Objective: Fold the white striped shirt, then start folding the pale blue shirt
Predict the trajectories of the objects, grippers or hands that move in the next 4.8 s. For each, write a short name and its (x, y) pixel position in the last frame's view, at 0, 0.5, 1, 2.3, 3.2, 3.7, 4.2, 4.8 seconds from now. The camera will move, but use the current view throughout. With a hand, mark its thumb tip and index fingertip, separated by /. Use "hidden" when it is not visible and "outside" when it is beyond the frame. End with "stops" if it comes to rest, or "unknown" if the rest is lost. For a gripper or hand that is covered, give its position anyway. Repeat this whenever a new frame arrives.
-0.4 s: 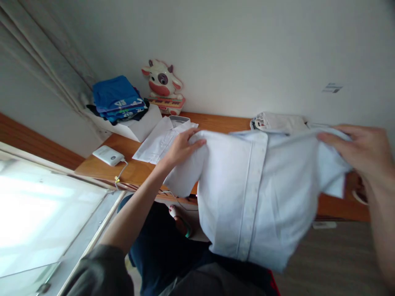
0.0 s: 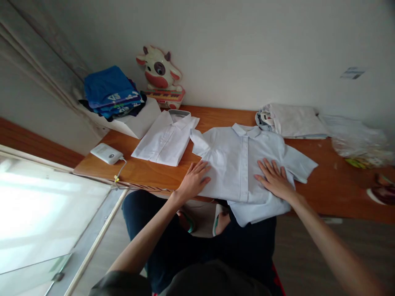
pale blue short-sleeved shirt: (245, 169) (239, 172) (241, 168) (255, 194) (255, 194) (248, 192) (247, 192) (244, 192)
left hand: (210, 177)/(213, 167) (209, 160)/(212, 151) (197, 182)/(196, 181) (203, 161)/(202, 161) (203, 160)/(195, 150) (210, 160)/(212, 149) (216, 169)/(218, 157) (202, 188)/(209, 177)
right hand: (258, 176)/(259, 161) (286, 171)/(287, 168) (277, 216)/(274, 213) (226, 157)/(227, 147) (221, 160)/(219, 150) (228, 147)/(219, 141) (222, 153)/(213, 144) (207, 156)/(204, 144)

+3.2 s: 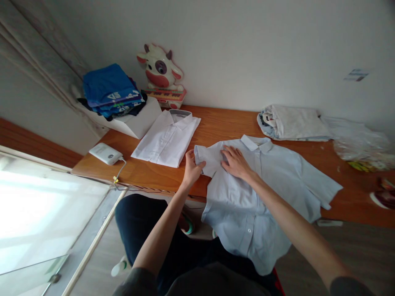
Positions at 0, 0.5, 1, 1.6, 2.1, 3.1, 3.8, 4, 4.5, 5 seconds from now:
pale blue short-sleeved shirt: (258, 197) (252, 196) (250, 195) (247, 196) (245, 191) (246, 189) (246, 190) (247, 191) (247, 191) (242, 190)
left hand: (205, 162)/(196, 151) (212, 162)/(215, 151) (218, 171)/(220, 159) (204, 191)/(211, 180) (203, 182)/(204, 180) (199, 183)/(204, 180) (198, 182)/(205, 179) (198, 184)/(206, 178) (204, 172)/(213, 164) (219, 158)/(214, 145)
right hand: (223, 162)/(221, 151) (231, 149)/(221, 143) (224, 155)/(215, 146) (209, 157)/(205, 146) (217, 151)/(217, 152) (215, 151)/(212, 149) (209, 147)/(208, 143) (210, 156)/(205, 146) (215, 155)/(212, 141) (317, 176)/(326, 174)

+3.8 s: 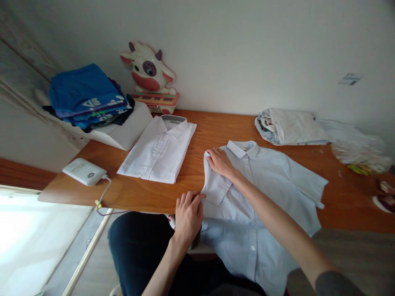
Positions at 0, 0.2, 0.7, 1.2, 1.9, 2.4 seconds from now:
pale blue short-sleeved shirt: (254, 207) (256, 209) (257, 210) (248, 205) (265, 215) (252, 207)
left hand: (199, 201)/(207, 195) (199, 203)/(208, 195) (205, 189)/(215, 179) (220, 169)/(214, 154) (244, 170)/(242, 161) (275, 163)/(268, 152)
right hand: (208, 157)/(206, 152) (210, 168)/(204, 156) (216, 167)/(212, 152) (323, 184)/(331, 181) (294, 184)/(291, 171) (311, 200)/(309, 189)

